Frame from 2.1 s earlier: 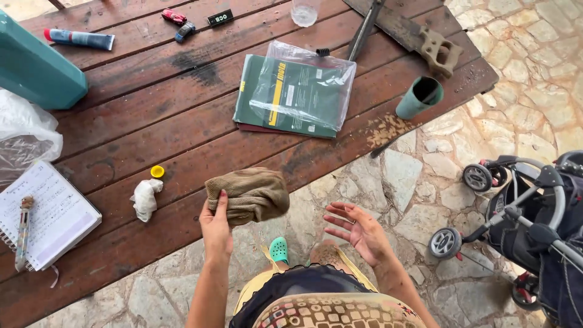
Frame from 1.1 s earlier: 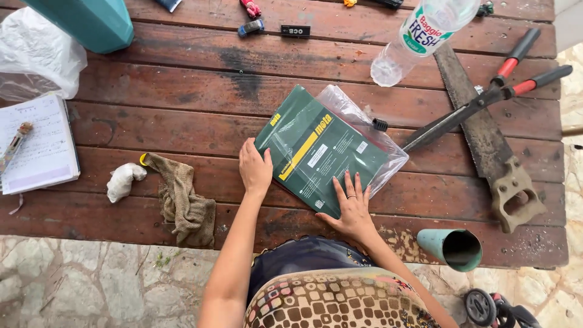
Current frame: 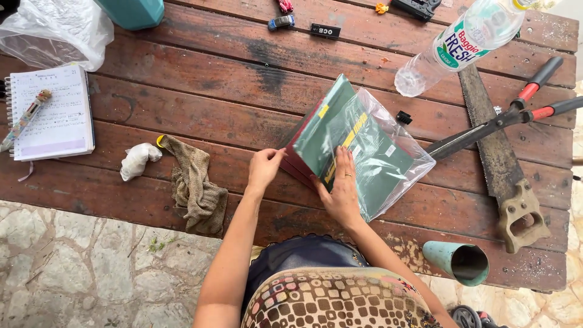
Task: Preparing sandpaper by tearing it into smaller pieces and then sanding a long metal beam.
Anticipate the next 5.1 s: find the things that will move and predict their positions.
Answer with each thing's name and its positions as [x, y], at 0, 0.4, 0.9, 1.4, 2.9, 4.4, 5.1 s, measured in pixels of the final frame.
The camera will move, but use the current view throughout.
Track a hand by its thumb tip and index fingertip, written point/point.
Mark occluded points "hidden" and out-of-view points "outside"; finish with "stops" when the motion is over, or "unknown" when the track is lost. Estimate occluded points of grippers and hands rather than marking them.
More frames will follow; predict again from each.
green sandpaper pack in a clear plastic bag: [358, 150] [353, 154] [376, 154] [386, 157] [383, 160] [371, 172] [371, 172]
black sandpaper sheet: hidden hidden [315, 144] [329, 149] [336, 176] outside outside
left hand: [288, 151]/[287, 156] [285, 154]/[281, 153] [288, 137]/[281, 141] [295, 150]/[292, 143] [315, 160]/[316, 152] [202, 272]/[216, 258] [224, 243]/[222, 235]
right hand: [310, 178]/[339, 147] [295, 190]/[316, 151] [340, 161]/[357, 139] [356, 163]/[377, 145] [354, 167]/[377, 150] [232, 270]/[222, 262] [192, 233]/[238, 242]

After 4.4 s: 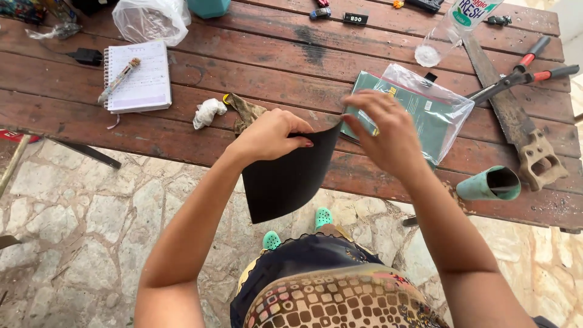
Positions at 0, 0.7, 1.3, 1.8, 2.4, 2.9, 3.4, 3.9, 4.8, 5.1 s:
black sandpaper sheet: [287, 173] [318, 165] [339, 148] [337, 153] [341, 150] [332, 133] [332, 129] [360, 134] [388, 125] [372, 154]
left hand: [309, 141]/[318, 134] [325, 121]/[318, 123] [329, 116]/[322, 115] [338, 115]/[336, 118] [323, 128]/[326, 124] [312, 116]/[315, 107] [325, 138]/[318, 119] [322, 137]/[315, 118] [356, 139]/[328, 98] [366, 159]/[339, 123]
right hand: [346, 118]/[343, 103] [313, 94]/[338, 115] [337, 61]/[339, 72] [359, 94]/[346, 95] [349, 118]/[353, 121] [348, 111]/[351, 116] [352, 119]/[354, 126] [367, 131]/[364, 138] [403, 149]/[404, 134] [372, 150]/[368, 124]

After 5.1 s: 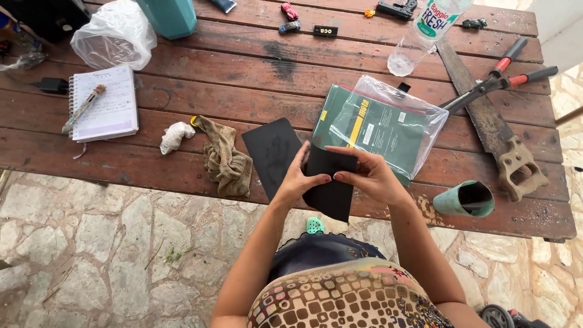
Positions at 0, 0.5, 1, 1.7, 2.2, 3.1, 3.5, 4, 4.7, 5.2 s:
black sandpaper sheet: [330, 180] [311, 166] [325, 157] [328, 170] [334, 163] [332, 181] [324, 186] [297, 177] [326, 172] [316, 196]
left hand: [333, 179]/[308, 140] [321, 166]/[308, 153] [305, 163]/[305, 154] [297, 159]/[301, 159] [311, 181]/[313, 182] [305, 185]/[300, 163] [309, 212]/[305, 148] [290, 182]/[288, 159] [311, 172]/[309, 160] [325, 175]/[320, 171]
right hand: [332, 175]/[327, 148] [331, 156]/[343, 135] [349, 150]/[354, 145] [350, 157]/[355, 153] [359, 151]/[364, 149] [354, 166]/[357, 161] [347, 167]/[348, 161] [313, 186]/[319, 151] [360, 153]/[364, 141] [315, 137]/[336, 162]

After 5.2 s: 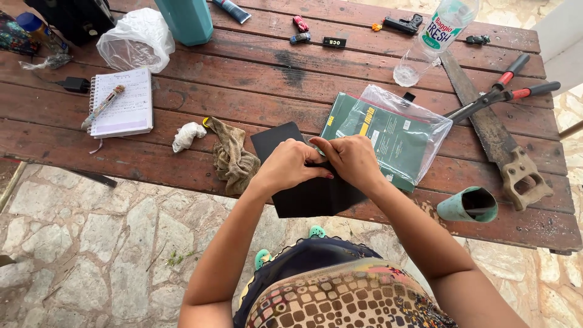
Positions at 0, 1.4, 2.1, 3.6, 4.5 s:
black sandpaper sheet: [319, 194] [329, 182] [335, 184] [313, 164] [240, 161]
left hand: [328, 174]/[324, 170] [314, 182]/[319, 177] [323, 172]/[322, 172] [275, 160]/[272, 152] [213, 160]/[207, 158]
right hand: [320, 138]/[339, 163] [309, 142]/[330, 162] [317, 120]/[345, 149] [341, 132]/[343, 135] [403, 127]/[405, 131]

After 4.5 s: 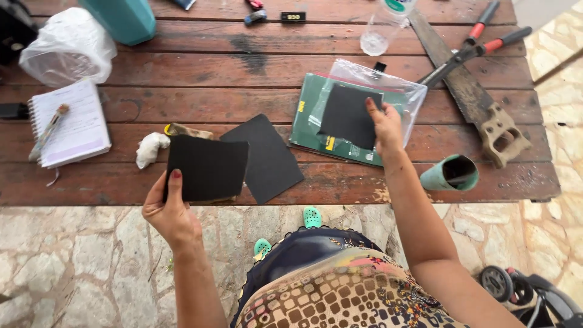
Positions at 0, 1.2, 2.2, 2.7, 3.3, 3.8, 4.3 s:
brown rag: [189, 131] [189, 131] [189, 131] [189, 131] [189, 131] [189, 131] [204, 160]
black sandpaper sheet: [208, 169] [329, 146] [343, 147] [271, 196] [337, 244] [493, 183] [456, 172]
small black sandpaper square: [351, 116] [325, 138] stops
wet used sandpaper piece: [460, 171] [512, 159] [541, 177] stops
left hand: [177, 173]/[170, 171] [309, 139]/[304, 135] [325, 143]/[319, 139] [252, 183]/[252, 177] [332, 245]/[329, 233] [264, 176]/[243, 156] [197, 170]/[189, 168]
right hand: [376, 99]/[380, 103] [540, 160]/[545, 160] [495, 151]/[509, 145] [284, 242]/[282, 169] [333, 262]/[338, 231] [510, 198]/[522, 181] [440, 182]/[459, 146]

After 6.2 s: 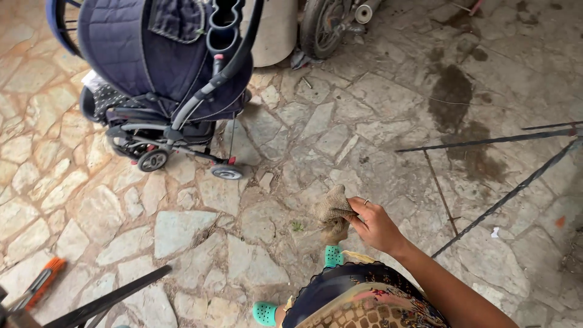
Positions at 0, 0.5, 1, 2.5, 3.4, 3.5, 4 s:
brown rag: [334, 214] [437, 121] [472, 79] outside outside outside outside
black sandpaper sheet: hidden hidden [346, 35] outside outside outside outside
green plastic cup: hidden hidden [341, 45] outside outside outside outside
right hand: [346, 213]/[339, 209] [444, 132]/[443, 125] [483, 71]/[488, 85] outside outside outside outside

